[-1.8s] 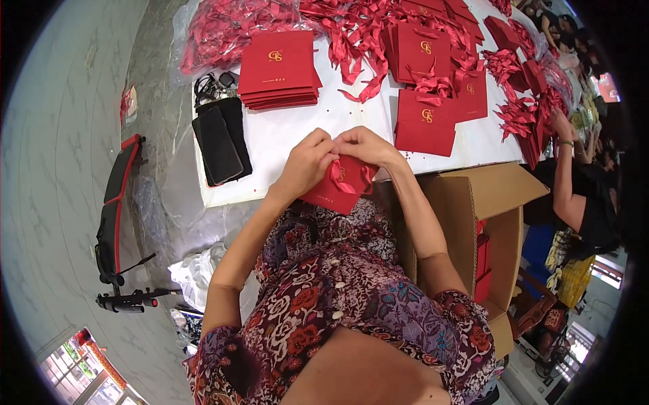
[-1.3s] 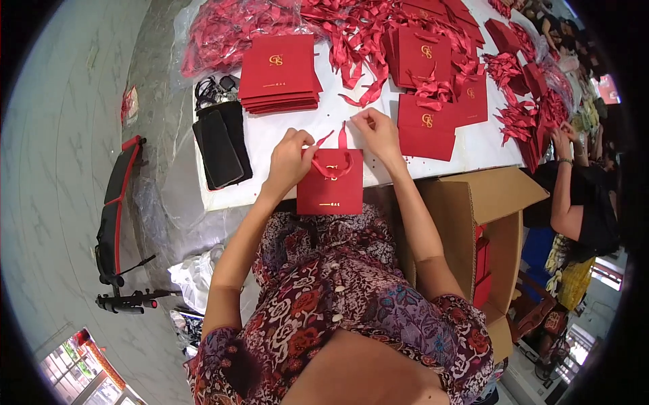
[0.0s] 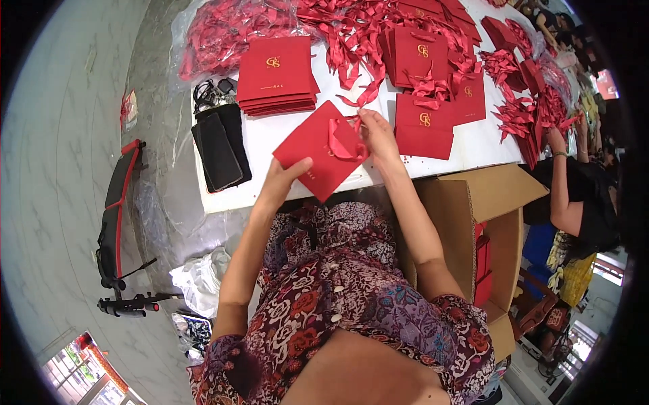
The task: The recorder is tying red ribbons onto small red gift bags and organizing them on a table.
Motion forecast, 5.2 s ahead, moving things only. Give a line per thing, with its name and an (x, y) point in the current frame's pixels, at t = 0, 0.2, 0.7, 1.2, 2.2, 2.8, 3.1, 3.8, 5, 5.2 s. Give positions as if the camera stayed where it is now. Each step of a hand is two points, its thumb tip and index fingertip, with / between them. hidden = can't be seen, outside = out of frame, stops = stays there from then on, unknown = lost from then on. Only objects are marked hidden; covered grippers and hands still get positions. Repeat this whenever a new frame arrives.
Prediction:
red gift bag with gold logo: (320, 151) (312, 160) (301, 170) (322, 171) (327, 177) (319, 178) (315, 176) (309, 175) (306, 166) (306, 166)
red satin ribbon: (345, 150) (332, 151) (310, 120) (317, 116) (312, 123) (314, 126) (319, 129) (292, 128) (290, 122) (290, 122)
red satin ribbon: (365, 96) (365, 96) (363, 87) (358, 102) (349, 117) (350, 119) (350, 128) (332, 169) (322, 156) (320, 162)
left hand: (311, 157)/(308, 144) (314, 171)/(308, 160) (304, 189)/(306, 161) (328, 164)/(326, 135) (327, 154)/(330, 146) (331, 161)/(330, 157) (332, 164)/(340, 158) (310, 147)/(305, 143) (329, 152)/(337, 154) (324, 152)/(334, 153)
right hand: (360, 110)/(355, 113) (351, 108)/(347, 113) (351, 99)/(353, 95) (348, 134)/(353, 134) (335, 153)/(343, 155) (341, 150)/(342, 152) (340, 158)/(338, 157) (362, 142)/(363, 141) (337, 161)/(335, 151) (332, 164)/(334, 156)

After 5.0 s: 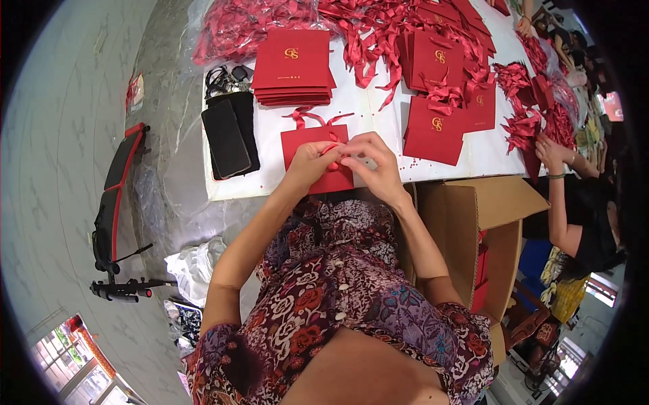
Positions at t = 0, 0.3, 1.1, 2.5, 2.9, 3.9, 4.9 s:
red gift bag with gold logo: (316, 159) (316, 159) (330, 176) (339, 179) (336, 178) (329, 175) (341, 175)
red satin ribbon: (304, 114) (304, 114) (317, 120) (323, 122) (326, 123) (320, 120) (328, 113)
red satin ribbon: (334, 152) (330, 157) (335, 133) (343, 137) (347, 177) (332, 172) (341, 172)
left hand: (339, 148)/(347, 151) (335, 148)/(344, 150) (315, 159)/(312, 141) (317, 163)/(321, 152) (326, 156)/(319, 147) (318, 143)/(311, 139) (334, 129)/(334, 125)
right hand: (348, 158)/(346, 147) (342, 161)/(345, 152) (319, 148)/(324, 144) (327, 161)/(333, 156) (337, 145)/(336, 145) (364, 123)/(368, 126) (338, 134)/(340, 130)

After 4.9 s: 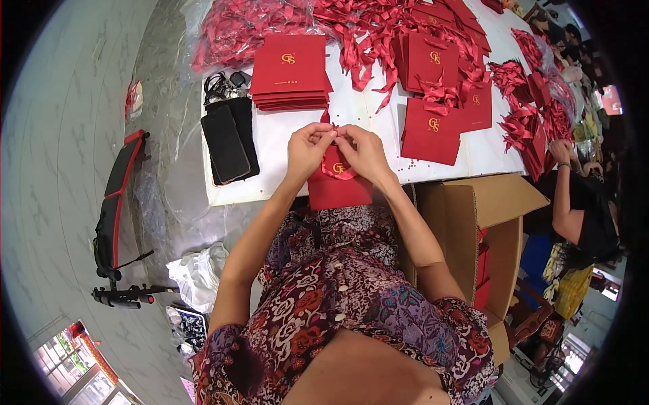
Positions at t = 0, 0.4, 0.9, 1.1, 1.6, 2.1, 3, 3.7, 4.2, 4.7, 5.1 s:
red gift bag with gold logo: (340, 178) (336, 180) (356, 165) (363, 172) (380, 130) (439, 131) (445, 138) stops
red gift bag with gold logo: (289, 64) (289, 64) (289, 64) (289, 64) (289, 64) (289, 64) (291, 73) (328, 160) stops
red satin ribbon: (326, 117) (331, 118) (367, 130) (361, 129) (365, 88) hidden hidden hidden hidden hidden hidden
red satin ribbon: (340, 175) (348, 181) (365, 151) (380, 119) (385, 97) (450, 105) (451, 111) (451, 111) (451, 111) hidden hidden
red satin ribbon: (388, 90) (388, 90) (388, 90) (388, 90) (388, 90) (388, 90) (386, 86) (384, 101) (388, 92) (381, 88) (365, 81)
left hand: (332, 132)/(332, 129) (338, 138)/(335, 128) (342, 168)/(337, 139) (346, 174)/(343, 145) (354, 133)/(346, 112) (384, 158)/(383, 135) (295, 111)/(306, 92) (334, 166)/(331, 142) (339, 150)/(336, 123) (344, 101)/(356, 98) (334, 93)/(346, 89)
right hand: (336, 138)/(338, 134) (338, 133)/(340, 137) (377, 99)/(376, 107) (390, 92)/(387, 99) (399, 140)/(394, 132) (443, 147)/(462, 143) (376, 118)/(374, 111) (373, 139)/(373, 132) (362, 126)/(359, 118) (397, 85)/(421, 58) (403, 68)/(417, 41)

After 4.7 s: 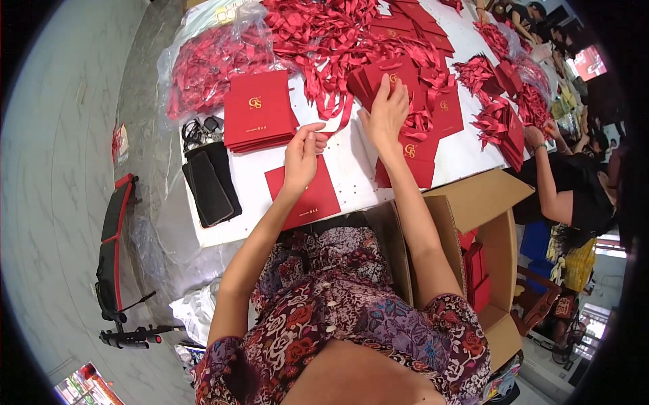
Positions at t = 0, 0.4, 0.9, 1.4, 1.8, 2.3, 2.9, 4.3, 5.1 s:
red gift bag with gold logo: (410, 160) (410, 160) (410, 160) (406, 154) (408, 142) stops
red gift bag with gold logo: (303, 191) (303, 191) (303, 191) (303, 191) (303, 191) (303, 191) (311, 198) (304, 206) (304, 200)
red satin ribbon: (345, 114) (326, 112) (316, 139) (303, 144) (308, 145) (305, 148) (352, 210) (332, 198) (318, 184)
small stack of red gift bags with ribbons: (410, 161) (410, 161) (410, 161) (406, 155) (408, 144) stops
left hand: (312, 132)/(324, 127) (300, 128)/(311, 121) (304, 169)/(305, 156) (312, 178)/(309, 173) (324, 181)/(317, 174) (337, 178)/(324, 168) (311, 186)/(302, 161) (316, 188)/(319, 183) (310, 175)/(304, 170)
right hand: (362, 106)/(381, 76) (368, 88)/(378, 58) (363, 80)/(381, 53) (374, 164)/(405, 145) (381, 152)/(406, 134) (342, 167)/(336, 165) (329, 177)/(326, 171) (324, 182)/(327, 187) (337, 160)/(342, 160)

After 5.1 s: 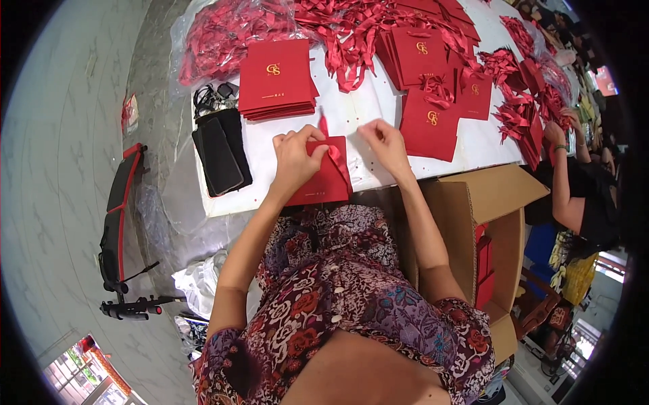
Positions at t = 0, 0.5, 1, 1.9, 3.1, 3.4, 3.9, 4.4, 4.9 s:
red gift bag with gold logo: (319, 173) (328, 165) (328, 159) (331, 163) (341, 177) (338, 181) stops
red satin ribbon: (336, 157) (345, 157) (341, 154) (362, 136) (357, 165) (368, 180) (338, 158) (338, 159) (345, 167)
left hand: (327, 148)/(321, 141) (339, 141)/(332, 133) (323, 159)/(321, 156) (319, 151)/(307, 129) (331, 155)/(326, 148) (332, 158)/(331, 152) (320, 146)/(316, 142) (329, 130)/(323, 128) (335, 133)/(324, 123)
right hand: (356, 135)/(361, 135) (347, 145)/(351, 153) (358, 136)/(368, 128) (331, 146)/(336, 144) (338, 140)/(340, 140) (333, 148)/(332, 153) (348, 114)/(355, 121) (342, 123)/(348, 126) (349, 119)/(344, 121)

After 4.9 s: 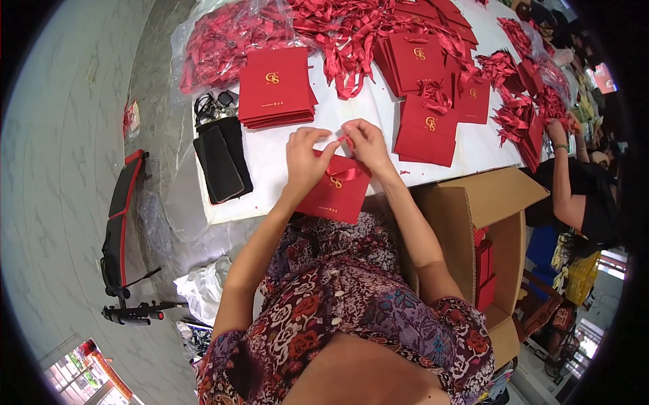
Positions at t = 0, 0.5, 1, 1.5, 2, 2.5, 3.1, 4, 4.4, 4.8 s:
red gift bag with gold logo: (333, 187) (333, 166) (302, 169) (321, 174) (321, 176) (325, 180) (326, 182) (325, 182) (317, 181) (317, 179)
red satin ribbon: (345, 173) (354, 156) (326, 133) (322, 124) (322, 123) (322, 124) (315, 131) (330, 136) (320, 125) (321, 118)
red satin ribbon: hidden hidden (364, 86) (365, 101) (353, 130) (361, 143) (359, 139) (353, 172) (352, 156) (332, 168)
left hand: (334, 140)/(323, 130) (327, 182)/(320, 152) (293, 192)/(298, 161) (350, 193)/(349, 169) (343, 160)/(349, 163) (332, 167)/(329, 145) (333, 164)/(331, 152) (344, 171)/(338, 165) (327, 153)/(319, 148) (338, 128)/(346, 142)
right hand: (348, 126)/(343, 128) (365, 110)/(358, 111) (357, 95)/(357, 94) (362, 129)/(367, 128) (349, 170)/(355, 163) (351, 166)/(357, 163) (340, 160)/(347, 158) (340, 137)/(340, 145) (360, 163)/(359, 153) (332, 176)/(329, 174)

